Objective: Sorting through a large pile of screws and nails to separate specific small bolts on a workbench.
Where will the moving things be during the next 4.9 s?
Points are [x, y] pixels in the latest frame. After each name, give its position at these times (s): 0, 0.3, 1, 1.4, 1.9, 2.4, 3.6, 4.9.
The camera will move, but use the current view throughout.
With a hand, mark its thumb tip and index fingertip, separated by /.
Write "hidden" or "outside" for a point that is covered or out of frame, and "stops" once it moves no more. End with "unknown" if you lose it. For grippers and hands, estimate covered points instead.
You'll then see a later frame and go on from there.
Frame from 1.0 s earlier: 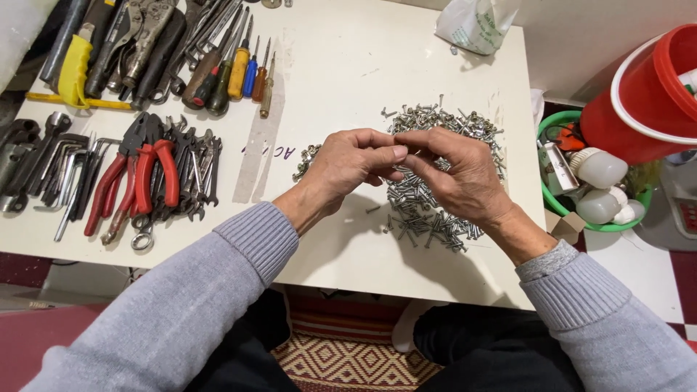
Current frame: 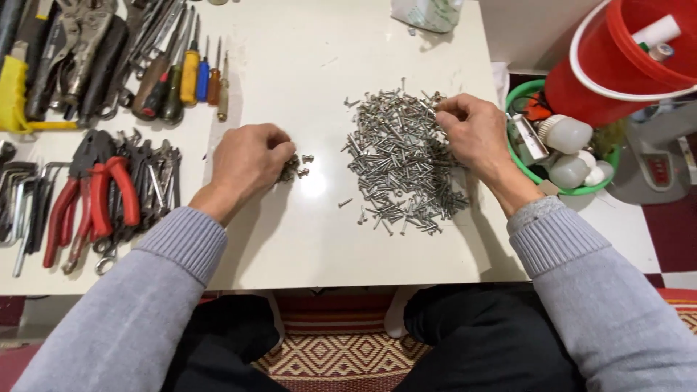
left hand: [293, 146]/[291, 142] [279, 155]/[281, 150] [295, 152]/[293, 148] [297, 153]/[294, 150] [307, 153]/[305, 150] [361, 138]/[361, 139] [275, 157]/[278, 154] [286, 158]/[285, 154]
right hand: [439, 116]/[436, 107] [437, 131]/[430, 124] [437, 129]/[433, 132] [438, 134]/[434, 134] [437, 127]/[436, 125] [367, 140]/[358, 129] [404, 151]/[396, 147] [394, 156]/[396, 154]

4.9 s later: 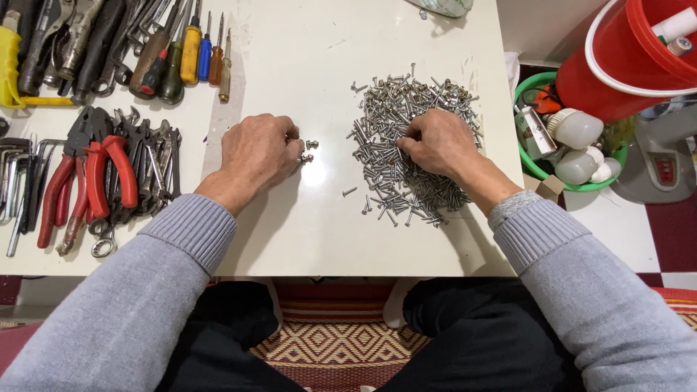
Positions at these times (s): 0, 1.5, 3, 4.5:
left hand: [293, 142]/[292, 139] [352, 147]/[359, 126] [346, 189]/[346, 190] [383, 200]/[394, 182]
right hand: [404, 145]/[406, 143] [389, 122]/[384, 125] [440, 145]/[435, 139] [472, 190]/[474, 185]

